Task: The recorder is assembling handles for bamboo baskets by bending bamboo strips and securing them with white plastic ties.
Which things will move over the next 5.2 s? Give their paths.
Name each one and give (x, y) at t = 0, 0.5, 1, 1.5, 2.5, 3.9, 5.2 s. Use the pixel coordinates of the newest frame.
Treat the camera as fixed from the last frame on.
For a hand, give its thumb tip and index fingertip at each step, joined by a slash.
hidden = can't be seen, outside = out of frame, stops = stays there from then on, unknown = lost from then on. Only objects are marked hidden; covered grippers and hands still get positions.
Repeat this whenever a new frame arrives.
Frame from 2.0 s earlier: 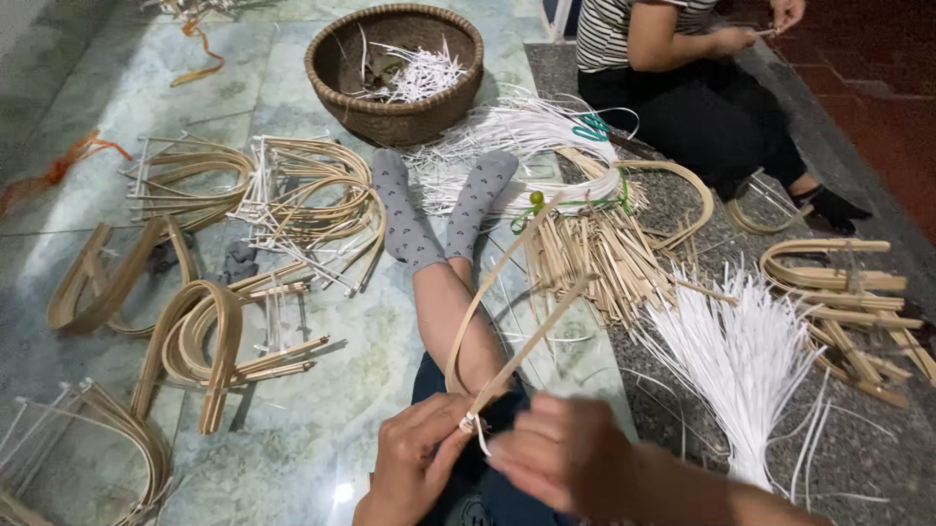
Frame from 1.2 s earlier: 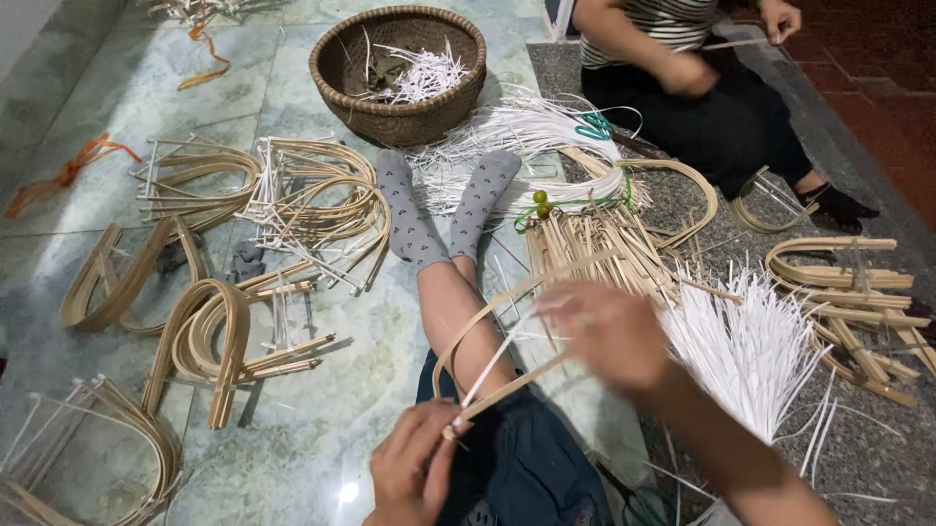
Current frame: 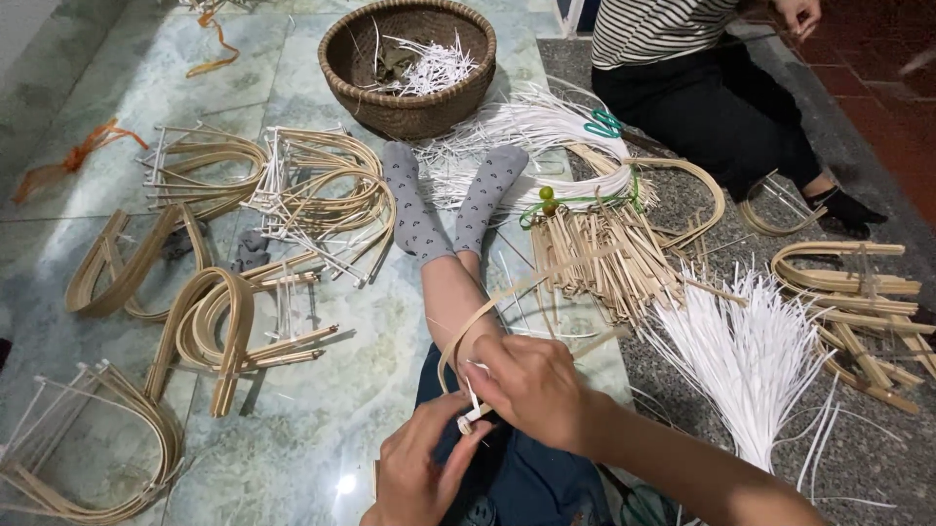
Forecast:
curved bamboo handle with crossbar: (468, 327) (472, 321) (470, 322) (463, 322) (445, 283) (475, 367) (427, 304)
white plastic tie strip: (472, 397) (509, 371) (465, 407) (493, 348) (487, 368) (536, 364) (514, 443)
left hand: (481, 427)/(462, 399) (441, 419)/(444, 409) (456, 431)/(460, 407) (445, 417)/(438, 399) (425, 394)/(427, 381) (508, 483)/(505, 460) (440, 393)/(444, 371)
right hand: (471, 375)/(489, 367) (616, 316)/(607, 310) (474, 399)/(482, 390) (590, 287)/(567, 282) (540, 319)/(524, 301) (551, 315)/(542, 341) outside

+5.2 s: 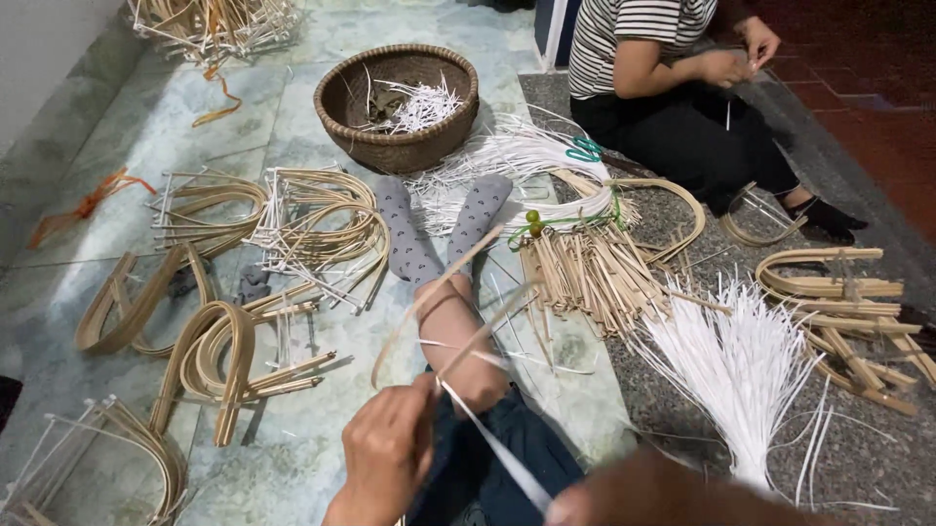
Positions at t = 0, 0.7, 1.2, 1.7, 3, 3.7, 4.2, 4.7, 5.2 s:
curved bamboo handle with crossbar: (409, 319) (448, 343) (402, 330) (399, 312) hidden (443, 324) (427, 304) (428, 313) (427, 316)
white plastic tie strip: (497, 446) (526, 417) hidden hidden hidden (514, 446) (512, 474) (521, 472) (531, 471)
left hand: (426, 403)/(429, 382) (486, 471)/(481, 450) (433, 442)/(443, 407) (435, 433)/(434, 409) unknown
right hand: (609, 520)/outside (565, 386)/(564, 412) unknown

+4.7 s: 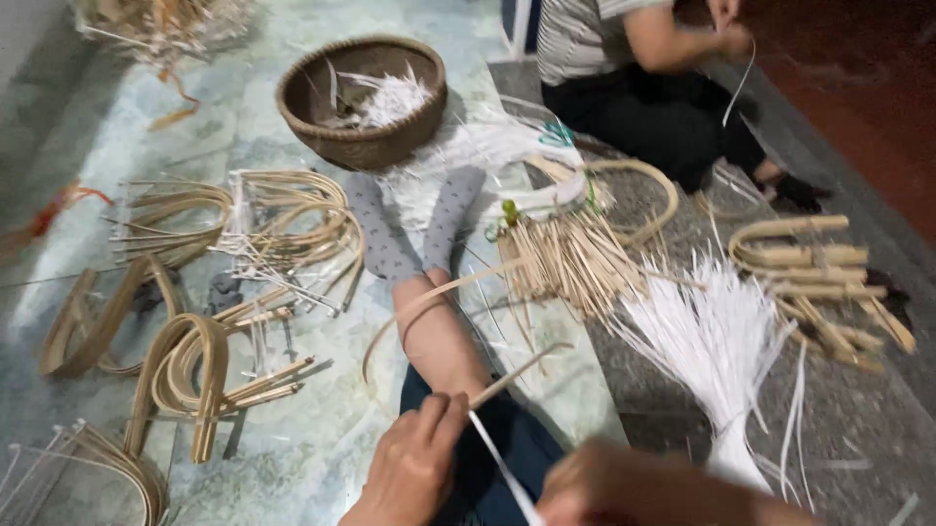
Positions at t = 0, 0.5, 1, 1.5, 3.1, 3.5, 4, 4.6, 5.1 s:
curved bamboo handle with crossbar: (402, 314) (401, 318) (418, 333) (428, 340) (421, 350) (407, 354) (414, 365) (409, 370) (406, 377)
white plastic tie strip: (505, 464) (514, 462) (497, 465) (478, 460) (513, 446) (455, 441) (443, 475) (452, 410) (431, 406)
left hand: (450, 448)/(466, 407) (462, 451)/(473, 414) (463, 452)/(474, 417) (409, 422)/(413, 378) (413, 425)/(420, 392) (425, 438)/(425, 404) (410, 448)/(411, 411) (422, 458)/(419, 434) (416, 458)/(413, 427)

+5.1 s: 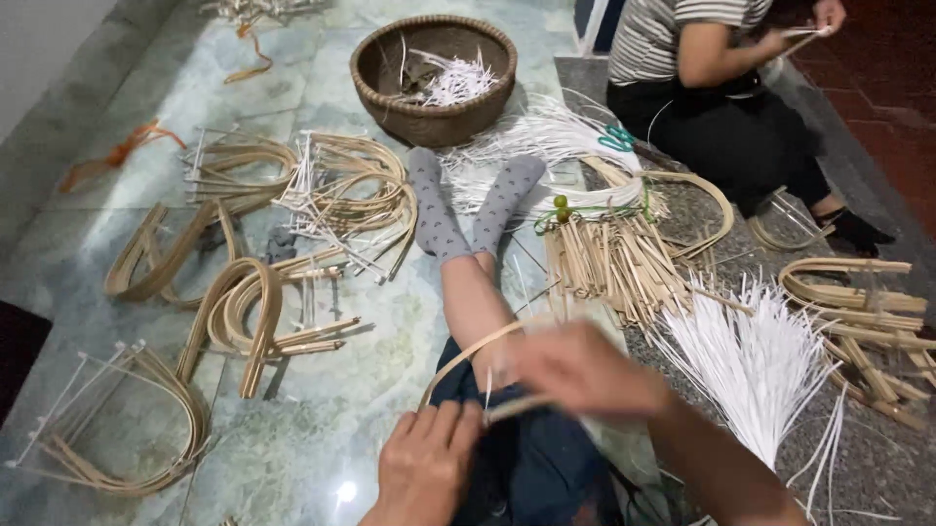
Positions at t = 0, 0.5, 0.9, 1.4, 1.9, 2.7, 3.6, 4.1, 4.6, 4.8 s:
curved bamboo handle with crossbar: (468, 352) (467, 355) (468, 355) (467, 356) (465, 361) (479, 368) (472, 374) (456, 372) (466, 373) (459, 378)
white plastic tie strip: (490, 383) (490, 383) (498, 445) (504, 450) (495, 449) (482, 448) (489, 456) (507, 424) (496, 442) (501, 379)
left hand: (464, 430)/(468, 400) (471, 431)/(471, 406) (461, 430)/(466, 395) (461, 436)/(469, 397) (462, 438)/(469, 400) (456, 432)/(467, 388) (453, 436)/(467, 397) (473, 440)/(468, 424) (484, 432)/(476, 404) (489, 444)/(482, 424)
right hand: (508, 384)/(513, 390) (515, 376)/(509, 390) (514, 443)/(520, 451) (536, 438)/(523, 455) unknown

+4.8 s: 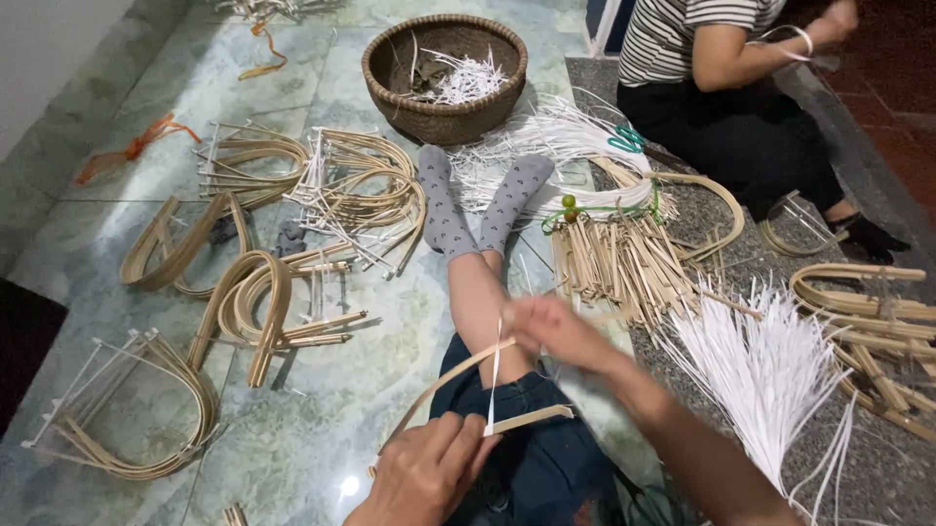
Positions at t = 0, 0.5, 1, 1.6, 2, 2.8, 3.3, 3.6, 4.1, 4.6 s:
white plastic tie strip: (496, 373) (497, 377) (507, 380) (508, 389) (498, 420) (501, 401) (501, 393) (495, 470) (505, 458) (499, 445)
left hand: (483, 438)/(476, 418) (481, 444)/(476, 421) (485, 447)/(485, 421) (489, 449)/(491, 422) (466, 438)/(478, 406) (483, 445)/(483, 420) (487, 450)/(486, 425) (465, 445)/(475, 410) stops
right hand: (507, 333)/(510, 355) (516, 331)/(518, 351) (532, 350)/(525, 370) (529, 369)/(524, 375) (506, 441)/(497, 435) (523, 399)/(521, 405) (517, 374)/(517, 389) (522, 508)/(529, 515) (527, 488)/(529, 498) unknown

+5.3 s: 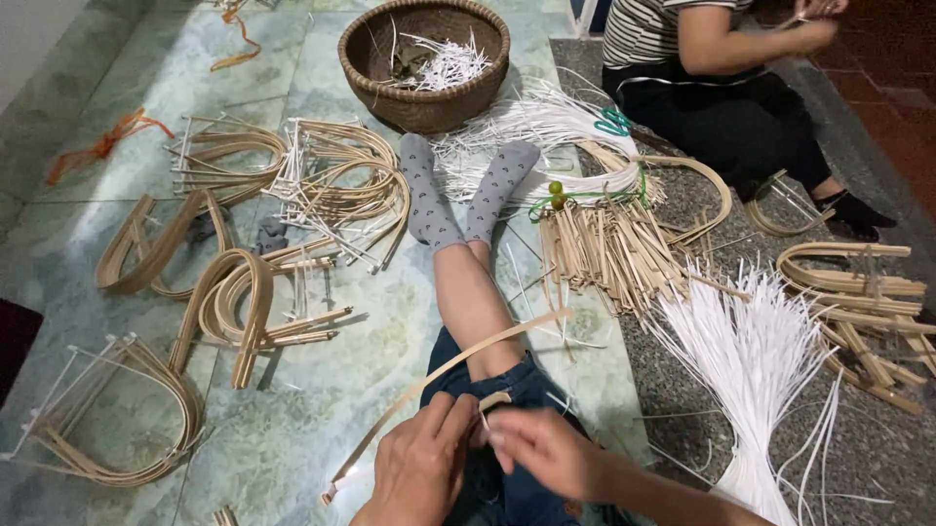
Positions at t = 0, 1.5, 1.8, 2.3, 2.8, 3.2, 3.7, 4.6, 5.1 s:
curved bamboo handle with crossbar: (431, 377) (428, 377) (382, 341) (435, 341) (432, 342) (445, 344) (466, 343) (492, 319) (490, 315)
white plastic tie strip: (484, 421) (513, 435) (492, 413) (516, 432) (519, 447) (528, 407) (545, 407) (572, 406) (611, 396)
dark green-handled scissors: (637, 493) (637, 493) (637, 493) (637, 493) (637, 493) (637, 493) (627, 468) (612, 428) hidden
left hand: (464, 438)/(472, 401) (462, 433)/(467, 408) (419, 388)/(422, 371) (500, 410)/(504, 391) (494, 431)/(502, 401) (514, 451)/(508, 436) (494, 433)/(499, 431) (574, 413)/(584, 393) (569, 291)/(575, 268)
right hand: (501, 448)/(485, 447) (545, 434)/(549, 454) (685, 404)/(677, 398) (537, 452)/(527, 454) (539, 481)/(537, 503) (548, 390)/(545, 402) unknown

